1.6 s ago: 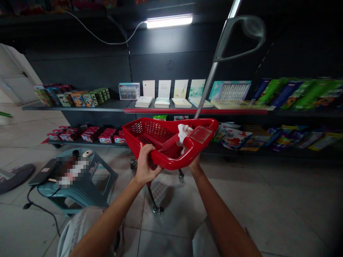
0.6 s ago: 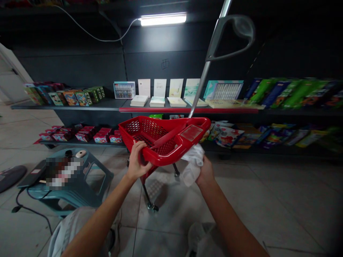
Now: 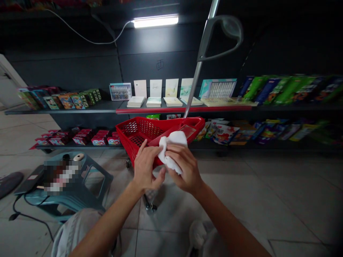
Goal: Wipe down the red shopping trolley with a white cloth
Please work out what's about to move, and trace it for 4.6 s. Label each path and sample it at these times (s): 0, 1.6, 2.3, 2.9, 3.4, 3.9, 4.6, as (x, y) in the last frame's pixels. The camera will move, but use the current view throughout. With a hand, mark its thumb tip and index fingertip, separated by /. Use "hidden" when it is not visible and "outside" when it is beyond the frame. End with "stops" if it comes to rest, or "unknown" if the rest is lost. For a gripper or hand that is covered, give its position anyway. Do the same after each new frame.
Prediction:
red shopping trolley: (153, 137) (148, 151) (152, 147) (155, 144) (157, 143) (156, 145) (154, 145)
white cloth: (173, 148) (205, 130) (193, 140) (165, 149) (159, 148) (176, 143) (186, 141)
left hand: (162, 167)/(160, 150) (96, 151)/(102, 161) (151, 171)/(156, 166) (152, 162)/(150, 158) (139, 155)/(140, 148) (123, 145)/(125, 138) (130, 147)/(120, 133)
right hand: (169, 166)/(161, 154) (210, 120)/(207, 116) (194, 132)/(191, 125) (162, 147)/(159, 144) (160, 152)/(156, 145) (176, 146)/(174, 140) (192, 134)/(189, 135)

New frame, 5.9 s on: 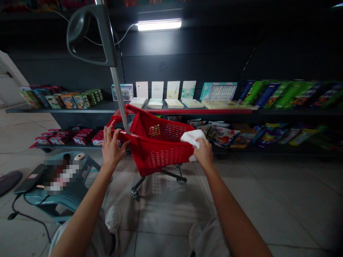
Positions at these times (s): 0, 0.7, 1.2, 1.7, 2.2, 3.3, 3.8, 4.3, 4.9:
white cloth: (193, 139) (153, 143) (181, 146) (182, 152) (148, 141) (202, 143) (177, 150) (151, 159) (144, 164)
left hand: (127, 141)/(121, 130) (129, 142)/(122, 131) (130, 142)/(124, 130) (135, 143)/(129, 131) (137, 146)/(132, 132) (134, 142)/(130, 130) (132, 142)/(131, 130) (130, 140)/(130, 129) (130, 140)/(129, 130)
right hand: (195, 146)/(195, 141) (155, 156)/(152, 149) (186, 151)/(184, 145) (173, 150)/(176, 146) (145, 152)/(145, 146) (195, 150)/(198, 146) unknown

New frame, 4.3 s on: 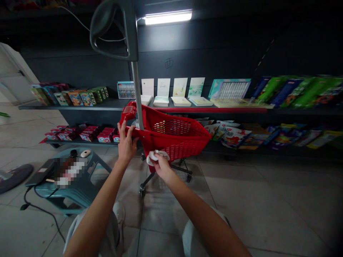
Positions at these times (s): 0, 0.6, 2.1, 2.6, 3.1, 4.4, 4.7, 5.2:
red shopping trolley: (164, 138) (166, 139) (164, 139) (164, 141) (164, 143) (160, 143) stops
white cloth: (156, 157) (149, 162) (158, 154) (171, 135) (166, 137) (178, 146) (177, 147) (172, 156)
left hand: (136, 138)/(136, 127) (136, 138)/(135, 127) (136, 141)/(136, 129) (136, 142)/(136, 130) (141, 145)/(134, 132) (146, 149)/(132, 138) unknown
right hand: (153, 153)/(156, 152) (156, 166)/(149, 161) (150, 157)/(152, 154) (176, 144)/(175, 136) (171, 146)/(167, 137) (184, 155)/(180, 147) (178, 155)/(178, 150) (174, 158)/(172, 158)

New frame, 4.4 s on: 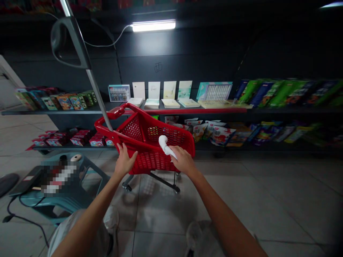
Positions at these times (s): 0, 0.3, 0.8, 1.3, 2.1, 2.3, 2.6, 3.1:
white cloth: (166, 146) (165, 148) (160, 156) (160, 165) (167, 172) (174, 168) (178, 166) (172, 171)
right hand: (172, 155)/(168, 148) (166, 155)/(166, 151) (162, 158)/(161, 159) (161, 163)/(160, 164) (173, 171)/(173, 175) (181, 163)/(181, 167) (181, 161)/(184, 165) (171, 168)/(172, 172)

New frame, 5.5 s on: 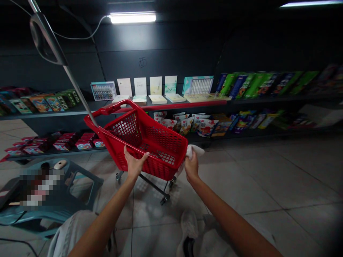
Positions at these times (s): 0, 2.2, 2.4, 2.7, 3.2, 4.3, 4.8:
red shopping trolley: (140, 143) (139, 146) (142, 148) (144, 147) (146, 146) (145, 149) (145, 150)
white cloth: (193, 151) (176, 149) (174, 150) (173, 148) (169, 149) (140, 141) (133, 123)
left hand: (148, 152)/(125, 144) (131, 155)/(121, 143) (129, 156)/(121, 143) unknown
right hand: (185, 155)/(188, 148) (174, 145)/(175, 142) (173, 144)/(173, 141) (171, 142)/(172, 141) (169, 143)/(169, 139) (138, 135)/(138, 130) (131, 128)/(127, 123)

